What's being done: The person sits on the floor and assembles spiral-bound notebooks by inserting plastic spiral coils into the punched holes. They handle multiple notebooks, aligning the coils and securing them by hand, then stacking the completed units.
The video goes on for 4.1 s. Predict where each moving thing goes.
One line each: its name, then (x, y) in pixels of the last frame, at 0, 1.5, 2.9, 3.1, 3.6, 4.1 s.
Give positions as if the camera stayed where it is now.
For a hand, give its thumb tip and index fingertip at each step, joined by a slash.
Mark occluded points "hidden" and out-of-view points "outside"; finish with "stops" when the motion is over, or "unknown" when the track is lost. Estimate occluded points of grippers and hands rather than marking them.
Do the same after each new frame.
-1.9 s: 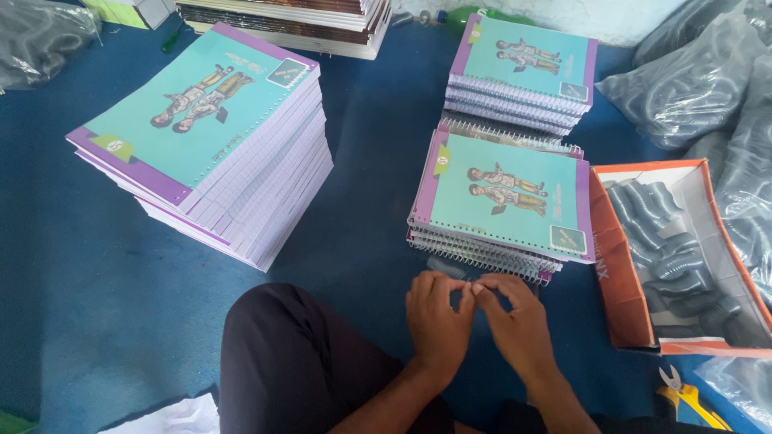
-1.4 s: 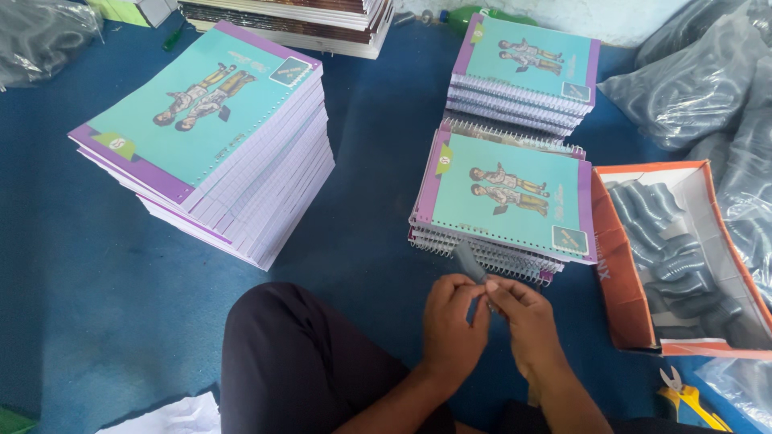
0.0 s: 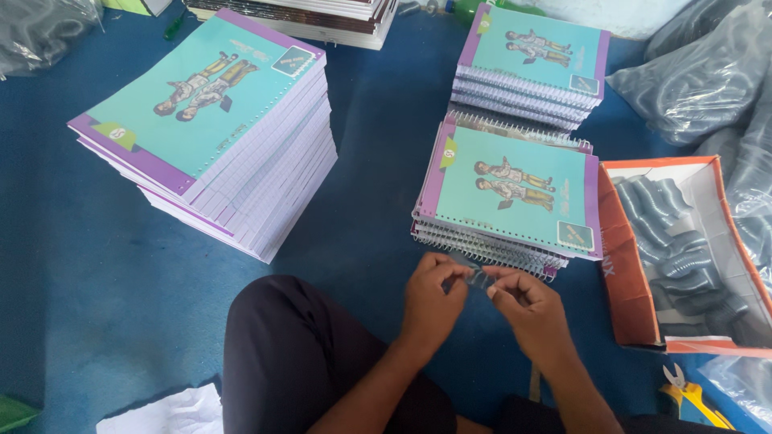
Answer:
left hand: (462, 278)/(468, 272) (449, 272)/(445, 271) (475, 285)/(471, 274) (465, 274)/(466, 261) (452, 273)/(455, 265) (468, 278)/(470, 273)
right hand: (493, 292)/(491, 295) (512, 285)/(505, 285) (498, 282)/(491, 286) (496, 286)/(490, 292) (490, 287)/(485, 291) (501, 279)/(492, 276)

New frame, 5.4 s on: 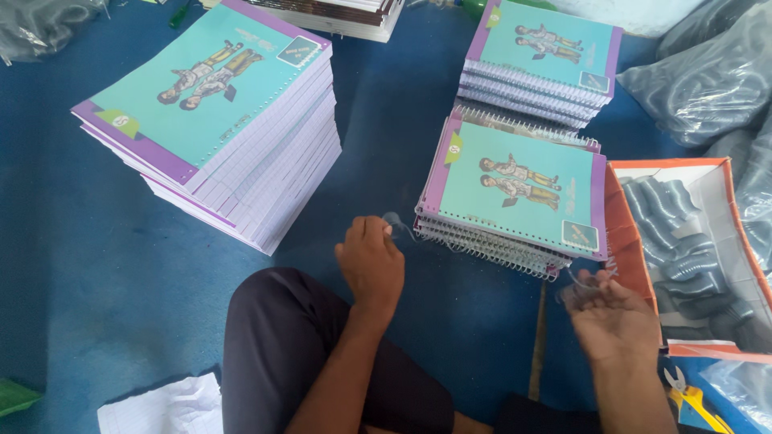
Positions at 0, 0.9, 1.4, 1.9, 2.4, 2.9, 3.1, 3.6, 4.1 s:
clear plastic spiral coil: (485, 253) (479, 267) (470, 259) (489, 270) (485, 267) (484, 270) (485, 272) stops
left hand: (387, 226)/(385, 229) (457, 265)/(449, 265) (478, 279)/(471, 275) (492, 289)/(489, 282) (472, 269)/(469, 257) (471, 271)/(469, 266) (470, 268)/(471, 260) (466, 274)/(462, 263) (467, 274)/(467, 269)
right hand: (613, 285)/(604, 275) (496, 282)/(496, 280) (492, 278)/(490, 269) (501, 276)/(492, 276) (500, 283)/(495, 288) stops

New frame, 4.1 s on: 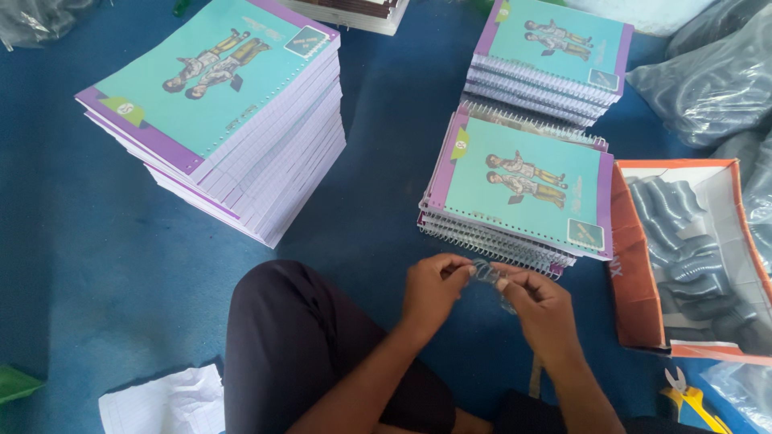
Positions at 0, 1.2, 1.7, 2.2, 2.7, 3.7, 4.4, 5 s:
clear plastic spiral coil: (489, 274) (506, 258) (489, 256) (478, 283) (485, 283) (514, 283) (534, 277) (522, 266)
left hand: (470, 271)/(471, 266) (407, 234)/(399, 240) (425, 243)/(417, 247) (467, 278)/(456, 274) (485, 289)/(479, 263) (495, 288)/(494, 280) (491, 281)/(495, 276) (458, 259)/(454, 255)
right hand: (502, 283)/(496, 288) (620, 281)/(609, 274) (552, 279)/(547, 272) (493, 290)/(498, 290) (493, 280)/(491, 279) (519, 280)/(513, 280) (553, 281)/(543, 279) (589, 274)/(569, 275)

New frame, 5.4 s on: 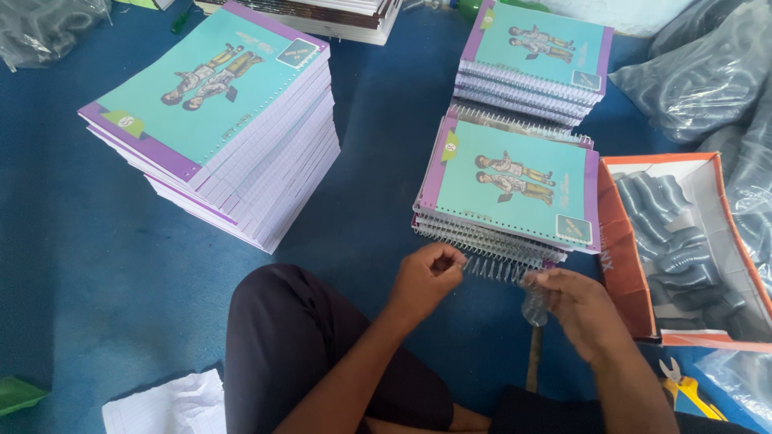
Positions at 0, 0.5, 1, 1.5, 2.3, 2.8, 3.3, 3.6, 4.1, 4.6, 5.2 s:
clear plastic spiral coil: (509, 272) (508, 258) (500, 249) (483, 242) (458, 240) (463, 249) (447, 249) (433, 247) (441, 249) (438, 260) (425, 248)
left hand: (459, 268)/(462, 263) (440, 245)/(435, 245) (375, 213)/(367, 227) (310, 198)/(304, 216) (285, 206)/(281, 219) (397, 224)/(390, 237) (422, 247)/(424, 231) (440, 263)/(445, 241) (421, 254)/(424, 231) (423, 270)/(432, 246) (432, 266)/(435, 237)
right hand: (548, 276)/(532, 277) (567, 269)/(552, 269) (629, 274)/(617, 273) (664, 289)/(654, 283) (636, 279)/(625, 276) (508, 256)/(500, 262) (459, 246)/(460, 260) (440, 247)/(441, 257) (490, 249)/(492, 248) (483, 263)/(469, 265) (442, 251)/(431, 251)

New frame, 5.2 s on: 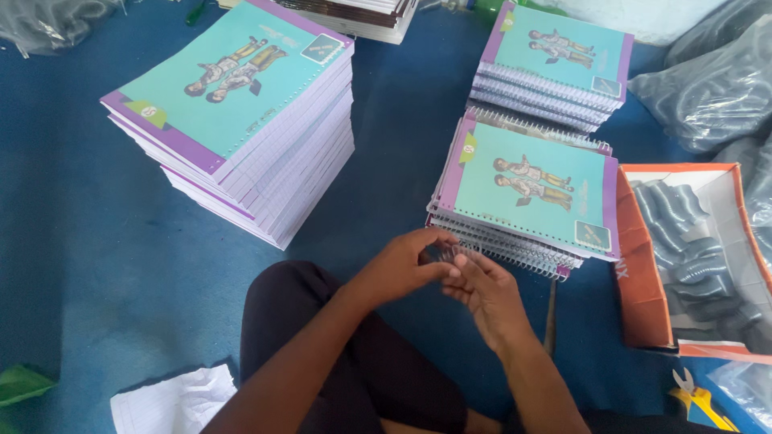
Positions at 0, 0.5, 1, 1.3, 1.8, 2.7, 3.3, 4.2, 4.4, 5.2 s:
clear plastic spiral coil: (444, 253) (421, 216) (415, 214) (413, 214) (412, 216) (416, 215) (414, 211) (415, 206) (416, 205) (421, 203)
left hand: (452, 271)/(455, 242) (421, 227)/(425, 208) (414, 224)/(420, 210) (414, 223)/(421, 208) (414, 225)/(422, 209) (415, 224)/(423, 208) (421, 220)/(431, 201) (425, 214)/(436, 201) (424, 214)/(434, 199) (430, 206)/(429, 207)
right hand: (461, 257)/(448, 255) (487, 237)/(490, 233) (519, 228)/(537, 210) (518, 231)/(536, 215) (517, 230)/(532, 218) (462, 232)/(462, 207) (466, 224)/(459, 213) (464, 224)/(458, 211) (463, 222)/(457, 212) (462, 221)/(460, 203)

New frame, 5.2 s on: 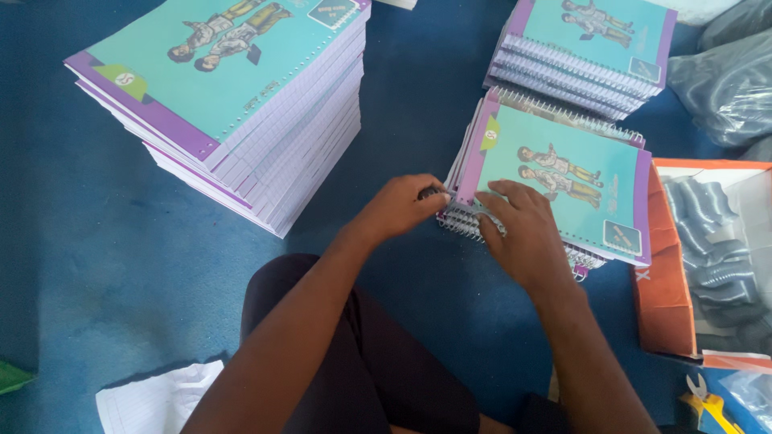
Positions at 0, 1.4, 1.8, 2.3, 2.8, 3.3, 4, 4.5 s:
clear plastic spiral coil: (434, 194) (429, 211) stops
left hand: (446, 198)/(442, 198) (459, 182)/(458, 194) (461, 188)/(455, 204) stops
right hand: (481, 217)/(480, 197) (458, 203)/(447, 212) (462, 204)/(451, 213) (463, 200)/(452, 211) (463, 197)/(452, 213) (464, 198)/(449, 210) (466, 195)/(452, 217) (466, 203)/(453, 216)

